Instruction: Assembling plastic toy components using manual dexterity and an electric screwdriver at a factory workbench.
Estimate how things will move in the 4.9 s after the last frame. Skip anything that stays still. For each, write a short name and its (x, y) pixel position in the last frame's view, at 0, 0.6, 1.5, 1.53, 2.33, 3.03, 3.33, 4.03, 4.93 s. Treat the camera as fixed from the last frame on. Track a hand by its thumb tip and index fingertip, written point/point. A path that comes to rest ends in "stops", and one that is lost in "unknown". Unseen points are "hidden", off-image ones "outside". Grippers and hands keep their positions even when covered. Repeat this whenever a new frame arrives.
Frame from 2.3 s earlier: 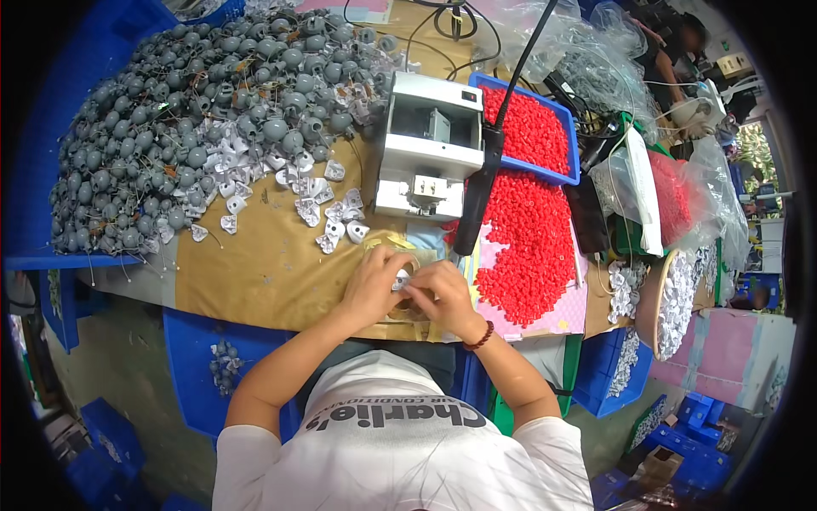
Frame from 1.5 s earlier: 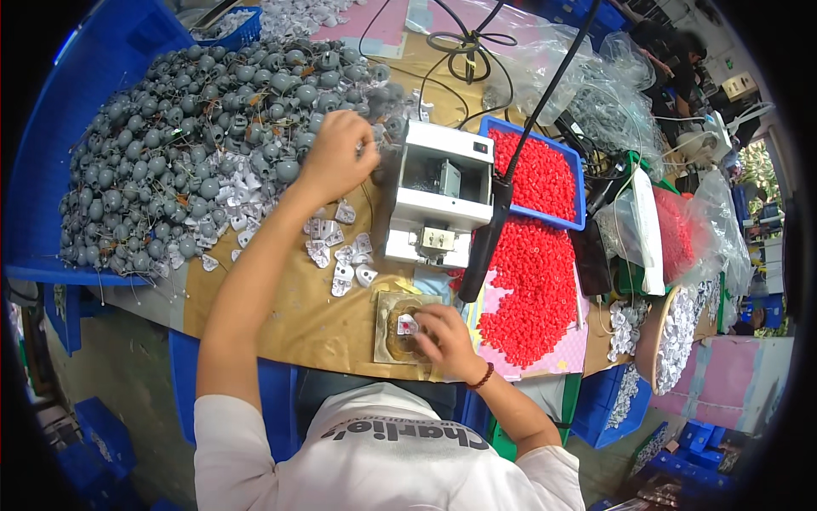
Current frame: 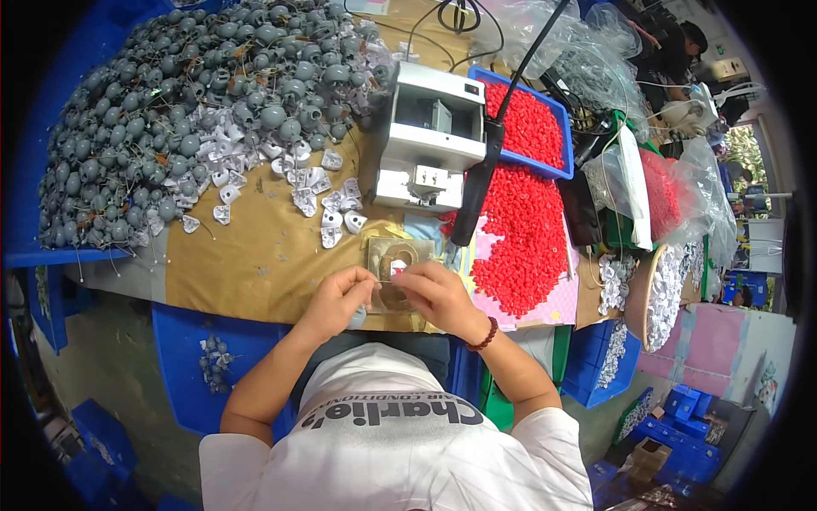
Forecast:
black electric screwdriver: (477, 183) (477, 183) (477, 183) (477, 183) (477, 183) (477, 183) (477, 183) (492, 122) (478, 253)
grey round toy shell with cord: (359, 316) (392, 298) (438, 273) (438, 272) (405, 264) (406, 260) (408, 273) stops
left hand: (369, 286)/(375, 290) (384, 315)/(383, 295) (389, 298)/(397, 275) (388, 298)/(397, 275) (386, 298)/(394, 280) (394, 284)/(398, 264) (397, 279)/(402, 262) stops
right hand: (405, 296)/(397, 278) (408, 291)/(398, 275) (429, 274)/(423, 262) (428, 272)/(422, 260) (408, 277)/(405, 254) (404, 271)/(407, 240) (467, 195)/(493, 176) (436, 134)/(462, 101) (422, 260)/(448, 215)

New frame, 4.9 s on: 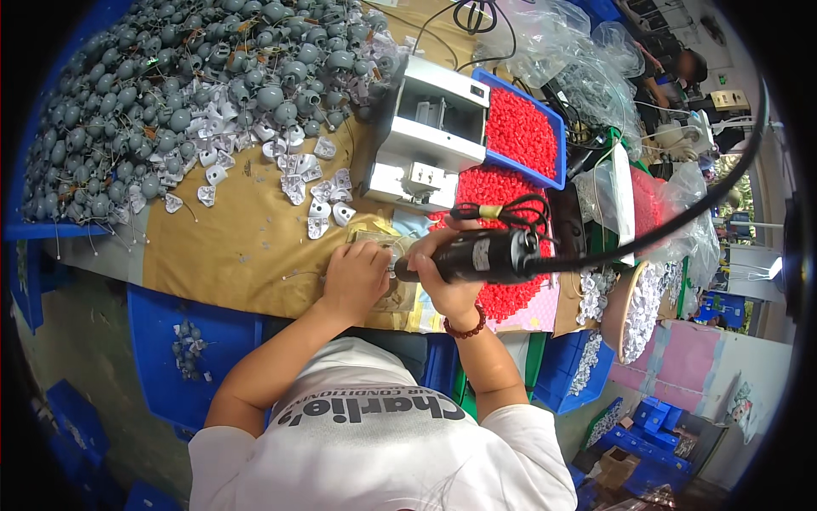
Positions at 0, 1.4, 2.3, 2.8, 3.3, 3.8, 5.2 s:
black electric screwdriver: (470, 257) (493, 192) (475, 167) stops
white plastic toy part: hidden (377, 276) (280, 347) hidden hidden hidden hidden
grey round toy shell with cord: (391, 267) (387, 273) (296, 344) hidden hidden hidden hidden
white plastic toy part: (317, 227) (317, 227) (317, 227) (320, 227) (322, 260) (384, 270) (386, 264)
left hand: (383, 273)/(388, 256) (374, 285)/(374, 263) (282, 361)/(286, 339) (313, 247)/(315, 226) (313, 266)/(318, 251) (382, 279)/(386, 261) (375, 284)/(382, 256)
right hand: (412, 259)/(443, 216) (475, 188)/(486, 181) (371, 299)/(362, 287) (459, 277)/(458, 273) (466, 252)/(469, 247) (397, 281)/(400, 273) (388, 293)/(380, 277)

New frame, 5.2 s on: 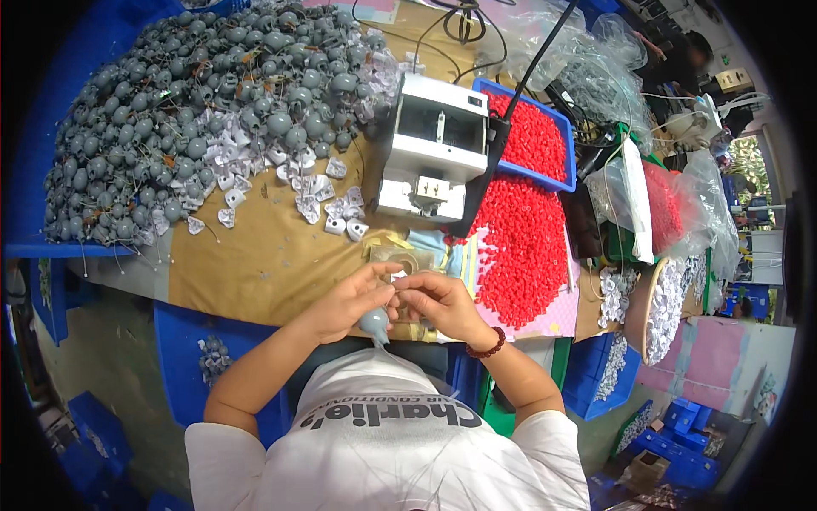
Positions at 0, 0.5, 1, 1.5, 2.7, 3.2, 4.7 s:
black electric screwdriver: (480, 176) (480, 176) (480, 176) (480, 176) (480, 176) (480, 176) (476, 221)
grey round toy shell with cord: (374, 321) (382, 304) (383, 300) (446, 271) (405, 273) (404, 268) (407, 281)
left hand: (388, 295)/(395, 268) (387, 314)/(384, 288) (382, 305)/(387, 281) (379, 303)/(396, 283) (377, 300)/(393, 288) (388, 294)/(396, 273) (397, 286)/(402, 268)
right hand: (402, 304)/(394, 289) (408, 300)/(400, 284) (413, 303)/(402, 285) (436, 282)/(434, 265) (404, 284)/(413, 270) (401, 281)/(411, 263) (420, 238)/(447, 184)

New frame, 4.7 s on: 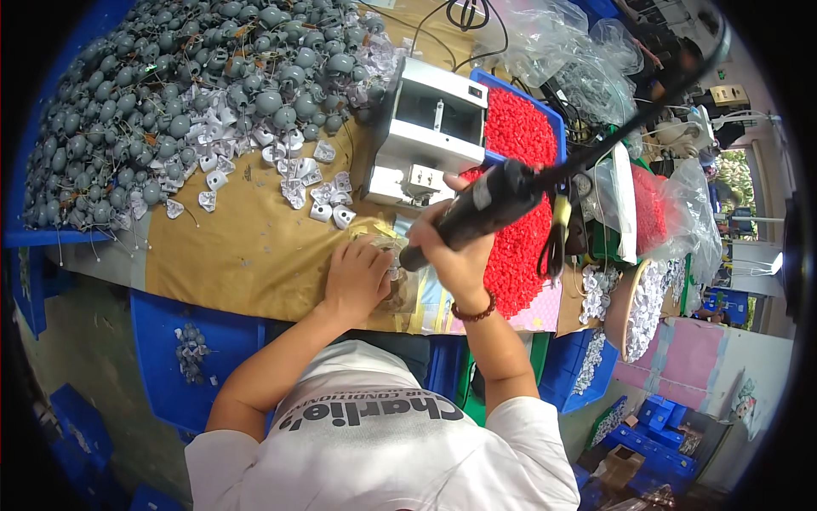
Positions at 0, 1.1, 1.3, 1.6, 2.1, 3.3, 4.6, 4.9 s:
black electric screwdriver: (472, 213) (466, 307) (466, 281) (499, 196) (472, 175) stops
white plastic toy part: (343, 217) (343, 217) (343, 217) (343, 217) (343, 217) hidden (383, 271) (390, 270)
small red plastic piece: hidden hidden hidden hidden hidden (457, 235) hidden (387, 270)
left hand: (382, 276)/(388, 258) (383, 278)/(390, 259) (382, 276)/(389, 255) (383, 278)/(387, 257) (382, 281)/(386, 262) (347, 229)/(344, 213) (339, 82)/(343, 55) (340, 102)/(322, 59)
right hand: (413, 227)/(444, 174) (403, 291)/(438, 264) (408, 267)/(433, 244) (475, 198)/(490, 188) (391, 238)/(389, 237) (460, 251)/(456, 242) (389, 289)/(386, 275) (399, 274)/(402, 253)

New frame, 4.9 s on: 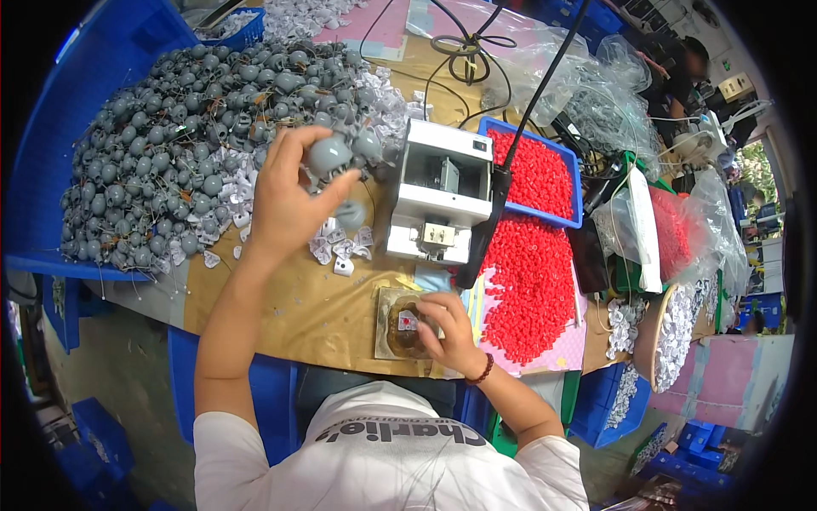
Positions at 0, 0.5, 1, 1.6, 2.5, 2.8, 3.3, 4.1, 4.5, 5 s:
grey round toy shell with cord: (328, 156) (302, 247) (296, 243) (319, 238) (383, 363) (390, 359) (406, 338) (431, 304) (413, 311) (412, 311)
grey round toy shell with cord: (350, 215) (318, 280) (340, 236) (360, 216) (339, 252) stops
left hand: (348, 175)/(327, 136) (325, 243)/(305, 250) (320, 233)/(304, 228) (334, 255)/(333, 222) (383, 371)/(387, 348) (388, 366)/(395, 346) (393, 350)/(402, 324) (394, 345)/(404, 322) stops
right hand: (417, 325)/(419, 306) (382, 317)/(382, 302) (342, 232)/(335, 212) (365, 219)/(352, 203) (414, 338)/(408, 327) (414, 337)/(407, 323) (427, 339)/(414, 324) (420, 312)/(419, 299) (415, 321)/(420, 310) (413, 320)/(421, 301)

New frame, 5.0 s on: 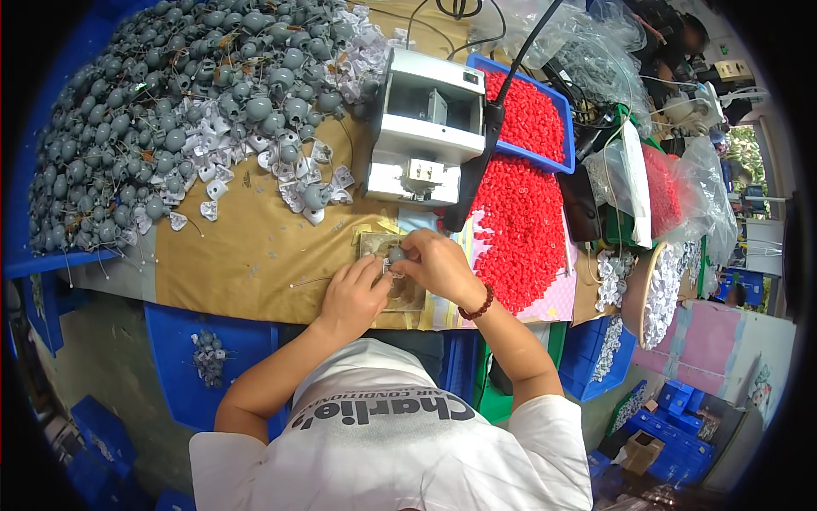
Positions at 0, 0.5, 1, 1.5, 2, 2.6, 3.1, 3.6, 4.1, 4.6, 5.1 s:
black electric screwdriver: (476, 166) (477, 165) (519, 145) (470, 206) (475, 246) (468, 292) (477, 245) (475, 161) stops
white plastic toy part: hidden hidden hidden hidden hidden hidden hidden hidden (383, 280) (352, 290) (362, 287)
grey round toy shell with cord: (397, 258) (399, 267) (398, 268) (399, 269) (398, 268) (399, 263) (396, 258) (397, 266) (386, 268) (363, 277) (373, 274)
left hand: (381, 293)/(385, 276) (390, 275)/(394, 256) (390, 276)/(393, 256) (391, 276)/(393, 255) (391, 275)/(394, 255) (387, 276)/(394, 256) (389, 273)/(390, 252) (389, 280)/(391, 260) (373, 286)/(373, 263) (351, 299)/(350, 272) (362, 293)/(356, 277)
right hand: (398, 268)/(406, 247) (460, 172)/(483, 151) (448, 144)/(484, 113) (413, 219)/(428, 196) (410, 252)/(434, 210) (401, 278)/(413, 264) (420, 243)/(429, 238) (409, 248)/(412, 233) (410, 246)/(407, 231) (369, 305)/(371, 295) (382, 308)/(378, 293)

